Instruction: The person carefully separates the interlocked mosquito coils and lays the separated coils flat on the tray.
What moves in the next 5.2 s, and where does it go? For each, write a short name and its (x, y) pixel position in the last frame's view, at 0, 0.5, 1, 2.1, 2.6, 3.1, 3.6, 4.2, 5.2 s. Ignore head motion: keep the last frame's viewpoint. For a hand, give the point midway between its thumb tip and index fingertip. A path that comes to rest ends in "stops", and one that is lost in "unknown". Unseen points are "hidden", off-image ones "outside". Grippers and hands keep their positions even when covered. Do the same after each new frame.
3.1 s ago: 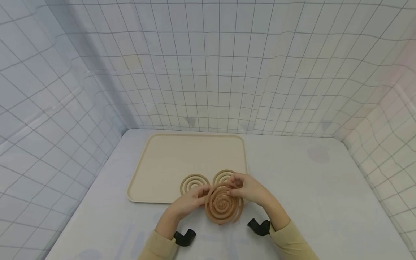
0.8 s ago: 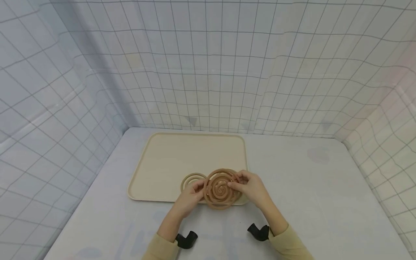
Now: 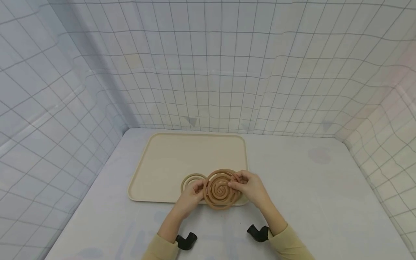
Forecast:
left hand: (206, 187) (209, 188) (207, 193) (208, 188) (203, 187) (203, 185) (206, 188) (208, 187) (199, 179)

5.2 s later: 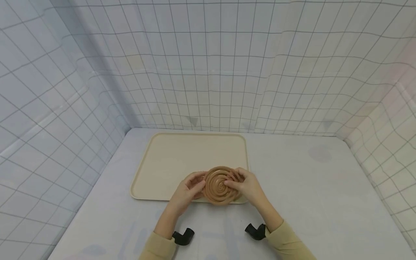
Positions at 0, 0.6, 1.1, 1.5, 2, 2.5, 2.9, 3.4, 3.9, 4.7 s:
smaller brown spiral mosquito coil: (219, 186) (218, 202) (217, 190) (218, 195) (216, 194) (216, 193) (215, 188) (215, 190) (214, 181) (208, 173)
larger brown spiral mosquito coil: (221, 185) (220, 200) (219, 188) (219, 192) (218, 191) (218, 190) (216, 185) (217, 187) (217, 178) (218, 174)
left hand: (200, 178) (209, 188) (203, 180) (206, 183) (203, 182) (202, 182) (201, 178) (203, 180) (200, 174) (194, 172)
right hand: (220, 182) (213, 191) (220, 185) (218, 190) (217, 187) (216, 186) (215, 180) (215, 179) (220, 174) (223, 170)

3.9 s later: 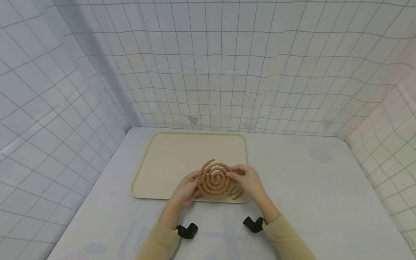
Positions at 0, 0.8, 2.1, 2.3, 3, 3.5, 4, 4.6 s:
smaller brown spiral mosquito coil: (214, 180) (209, 172) (203, 156) (204, 155) (206, 159) (203, 157) stops
larger brown spiral mosquito coil: (217, 178) (218, 174) (231, 154) (231, 153) (231, 152) (232, 153) (231, 154) (228, 154)
left hand: (200, 173) (194, 171) (190, 158) (189, 157) (188, 159) (187, 155) (207, 155) (208, 159)
right hand: (220, 173) (223, 169) (236, 154) (237, 152) (237, 151) (237, 151) (236, 151) (233, 151)

